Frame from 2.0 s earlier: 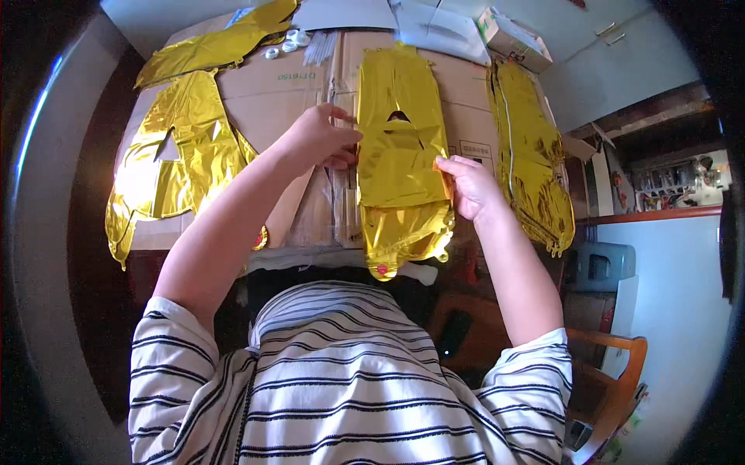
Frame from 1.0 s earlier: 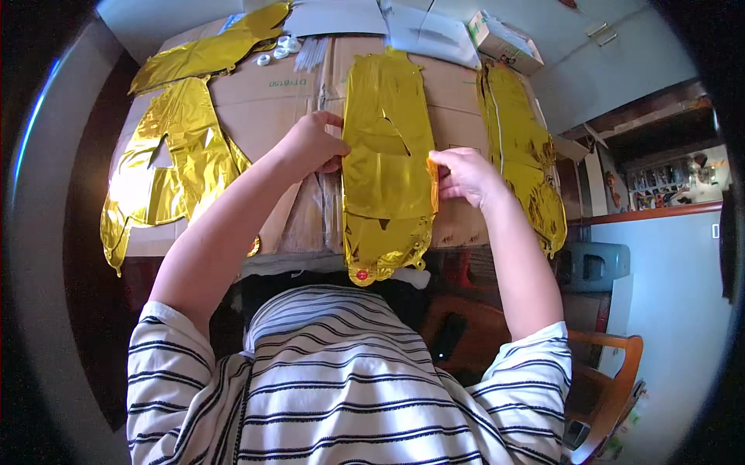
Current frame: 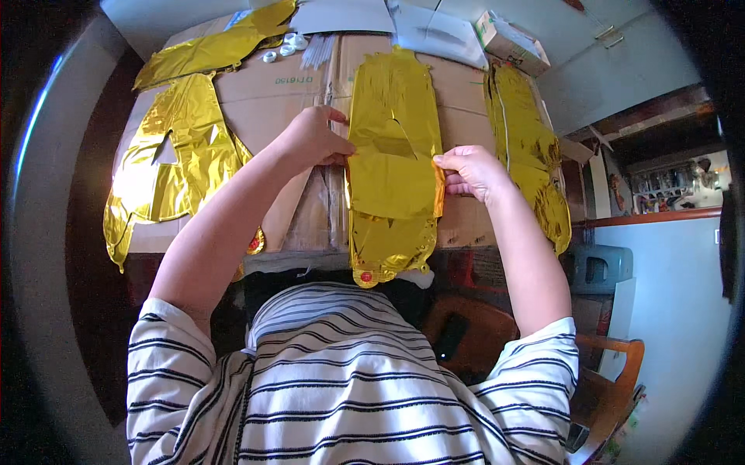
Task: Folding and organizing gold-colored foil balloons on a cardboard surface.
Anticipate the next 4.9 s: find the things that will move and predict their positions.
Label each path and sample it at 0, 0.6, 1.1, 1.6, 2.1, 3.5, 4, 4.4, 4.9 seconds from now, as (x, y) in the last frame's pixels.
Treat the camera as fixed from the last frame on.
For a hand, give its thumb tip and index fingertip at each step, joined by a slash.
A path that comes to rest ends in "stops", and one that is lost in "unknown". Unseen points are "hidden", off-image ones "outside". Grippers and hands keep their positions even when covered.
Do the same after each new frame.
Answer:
left hand: (351, 147)/(345, 124) (347, 149)/(336, 117) (345, 152)/(335, 118) (345, 150)/(346, 126) (344, 190)/(353, 161) (342, 179)/(353, 146) (343, 145)/(350, 101) (347, 92)/(341, 45) (374, 87)/(382, 64)
right hand: (433, 156)/(435, 163) (429, 162)/(435, 166) (439, 179)/(445, 160) (440, 178)/(447, 159) (435, 208)/(435, 187) (346, 228)/(346, 199) (349, 233)/(347, 202) stops

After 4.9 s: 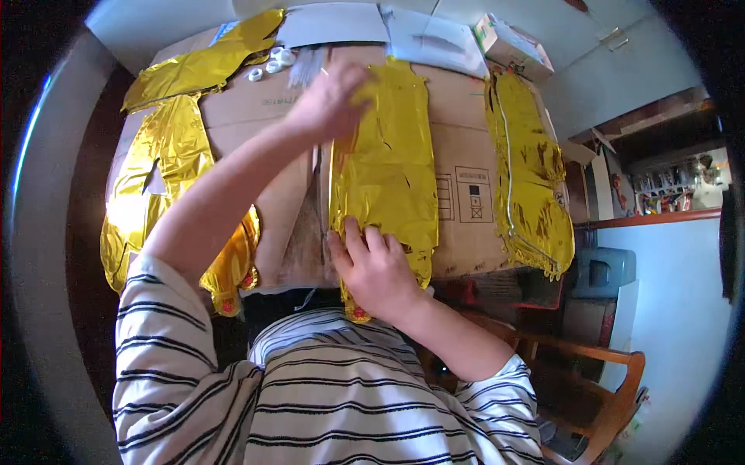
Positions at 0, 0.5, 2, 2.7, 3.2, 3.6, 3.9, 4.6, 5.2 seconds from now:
gold foil letter A balloon: (384, 183) (392, 186) (381, 198) (380, 187) (385, 186) (383, 195) stops
left hand: (367, 105)/(374, 80) (389, 180)/(386, 124) (416, 184)/(430, 165) (430, 138)/(417, 91) (418, 116)/(410, 99) (414, 184)/(430, 144) stops
right hand: (349, 263)/(338, 233) (364, 274)/(370, 251) (434, 236)/(438, 213) (434, 239)/(436, 214) (434, 238)/(437, 214) (434, 239)/(436, 214) (435, 242)/(442, 218) (416, 263)/(428, 232) (428, 277)/(430, 255)

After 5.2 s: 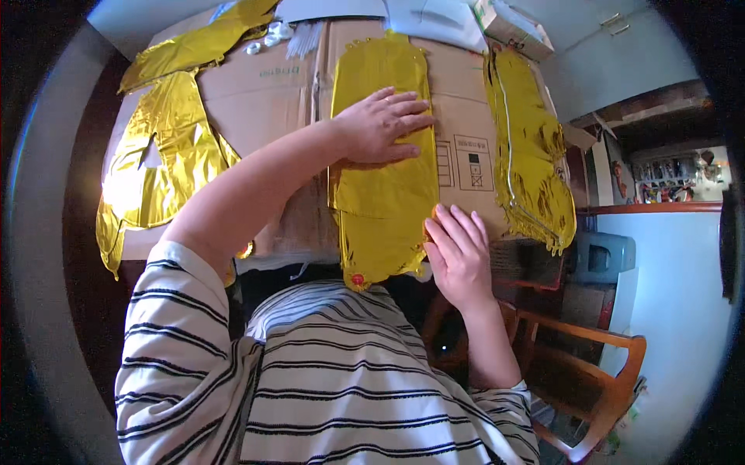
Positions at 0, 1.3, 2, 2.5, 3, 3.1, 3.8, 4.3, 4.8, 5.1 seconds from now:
left hand: (414, 151)/(432, 116) (352, 163)/(354, 150) (334, 188)/(335, 171) (341, 192)/(340, 172) (341, 210)/(341, 185) (342, 215)/(341, 191) (350, 252)/(347, 231) (343, 252)/(343, 234) (338, 249)/(343, 239) (337, 249)/(345, 242)
right hand: (428, 246)/(430, 222) (420, 226)/(421, 206) (434, 196)/(435, 179) (432, 195)/(430, 174) (436, 208)/(434, 183) (438, 214)/(434, 187) (440, 242)/(438, 219) (434, 244)/(435, 221) (438, 241)/(437, 228) (437, 241)/(438, 233)

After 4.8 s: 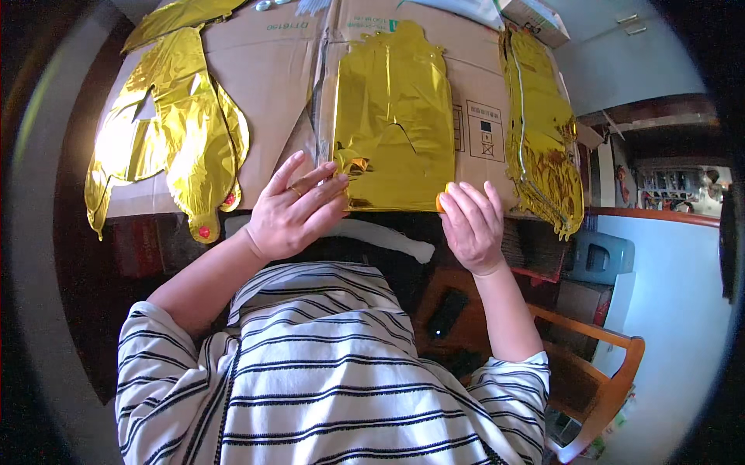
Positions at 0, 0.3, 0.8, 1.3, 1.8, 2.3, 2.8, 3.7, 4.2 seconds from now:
gold foil letter A balloon: (395, 128) (395, 130) (396, 133) (447, 83) (409, 116) (406, 107) stops
left hand: (333, 210)/(340, 198) (333, 209)/(342, 201) (335, 211)/(340, 210) (385, 49)/(391, 31) (313, 174)/(335, 141) (391, 173)/(405, 119) (388, 173)/(408, 115) (407, 168)/(407, 98) (422, 178)/(410, 111)
right hand: (443, 210)/(443, 194) (442, 210)/(443, 200) (444, 215)/(445, 209) (533, 112)/(531, 100) (456, 200)/(456, 190) (461, 196)/(456, 179) (401, 213)/(432, 163) (399, 220)/(428, 171) (428, 161)/(452, 117)

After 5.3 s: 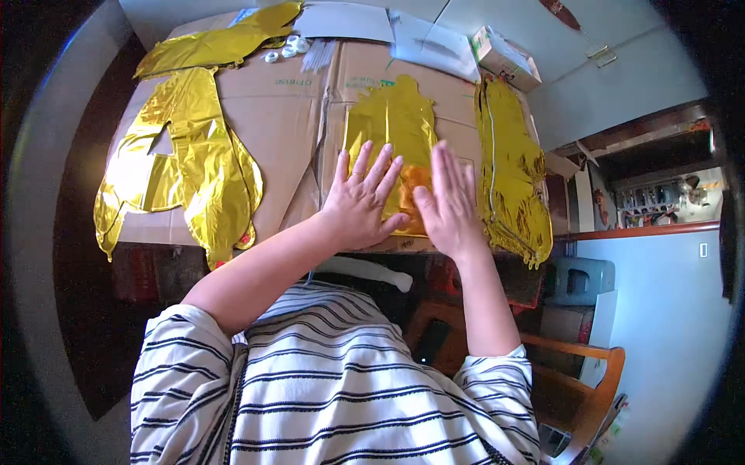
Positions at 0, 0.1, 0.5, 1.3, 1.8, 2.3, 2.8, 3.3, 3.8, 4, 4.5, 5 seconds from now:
gold foil letter A balloon: (391, 159) (391, 159) (391, 159) (391, 159) (391, 159) (391, 159) (391, 159) (391, 159) (391, 159) (397, 169) (398, 175) (385, 226)
white backing card: (343, 21) (343, 21) (343, 21) (343, 21) (343, 21) (343, 21) outside (418, 97) (515, 256) (467, 254) (401, 238) (383, 275)
left hand: (404, 218)/(395, 158) (404, 219)/(396, 159) (385, 205)/(376, 150) (409, 195)/(383, 140) (412, 199)/(395, 144) (404, 178)/(384, 130) (361, 154)/(362, 117) (373, 105)/(378, 90) (381, 197)/(379, 148) (380, 205)/(376, 155) (381, 223)/(385, 171) (311, 272)/(311, 268)
right hand: (416, 187)/(441, 144) (399, 185)/(417, 146) (389, 192)/(410, 150) (393, 191)/(410, 149) (410, 180)/(429, 144) (363, 42)/(367, 26) (386, 3)/(389, 7) (485, 134)/(496, 91) (537, 287)/(546, 273) (491, 283)/(497, 269) (448, 219)/(438, 211) (430, 276)/(426, 275)

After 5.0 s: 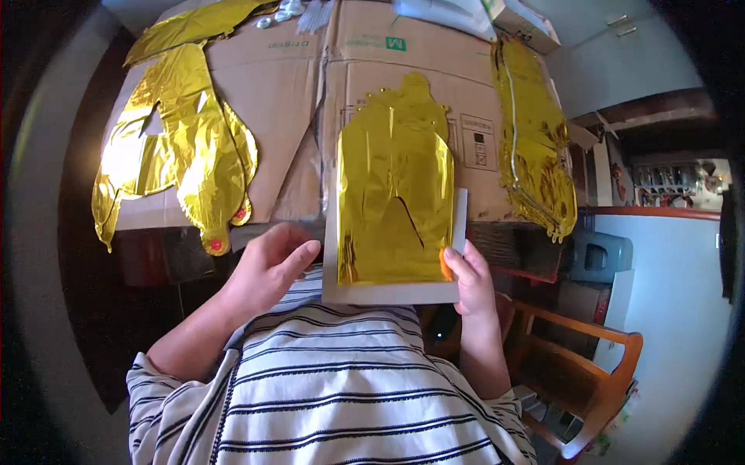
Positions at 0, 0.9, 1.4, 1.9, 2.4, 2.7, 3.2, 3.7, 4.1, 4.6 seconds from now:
gold foil letter A balloon: (396, 192) (369, 248) (369, 257) (366, 270) (360, 299) (364, 294) (397, 155) stops
white backing card: (395, 246) (368, 300) (365, 302) (366, 296) (364, 306) (367, 299) (402, 167) stops
left hand: (313, 246)/(314, 241) (319, 237)/(322, 219) (322, 242)/(323, 191) (315, 248)/(320, 215) (310, 263)/(308, 244) (311, 250)/(309, 244) (383, 140)/(368, 87) (403, 169)/(385, 106) (402, 169)/(383, 105) unknown
right hand: (447, 247)/(443, 245) (423, 248)/(430, 220) (427, 263)/(430, 226) (427, 261)/(428, 242) (434, 272)/(437, 261) (441, 272)/(442, 257) (444, 118)/(446, 116) (460, 117)/(467, 115) (459, 185)/(485, 198) (462, 206)/(449, 227)

